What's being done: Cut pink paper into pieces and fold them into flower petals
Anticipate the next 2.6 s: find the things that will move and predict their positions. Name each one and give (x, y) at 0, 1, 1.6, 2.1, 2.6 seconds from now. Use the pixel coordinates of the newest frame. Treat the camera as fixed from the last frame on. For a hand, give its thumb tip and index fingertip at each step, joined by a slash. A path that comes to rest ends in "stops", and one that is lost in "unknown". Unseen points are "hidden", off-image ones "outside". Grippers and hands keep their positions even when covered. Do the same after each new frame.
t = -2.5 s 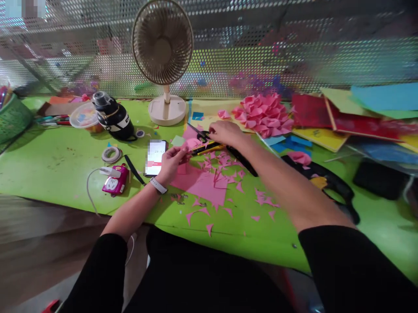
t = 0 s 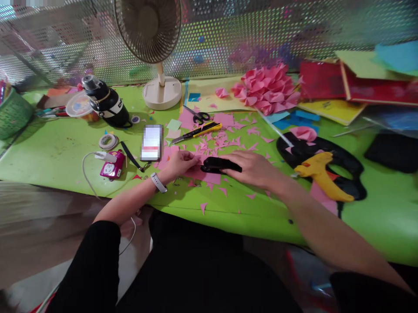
left hand: (205, 160)/(200, 164) (204, 164)/(202, 166) stops
right hand: (224, 170)/(215, 158) (216, 178)/(214, 179) (216, 174)/(210, 172) (216, 174)/(215, 180) (224, 173)/(221, 174)

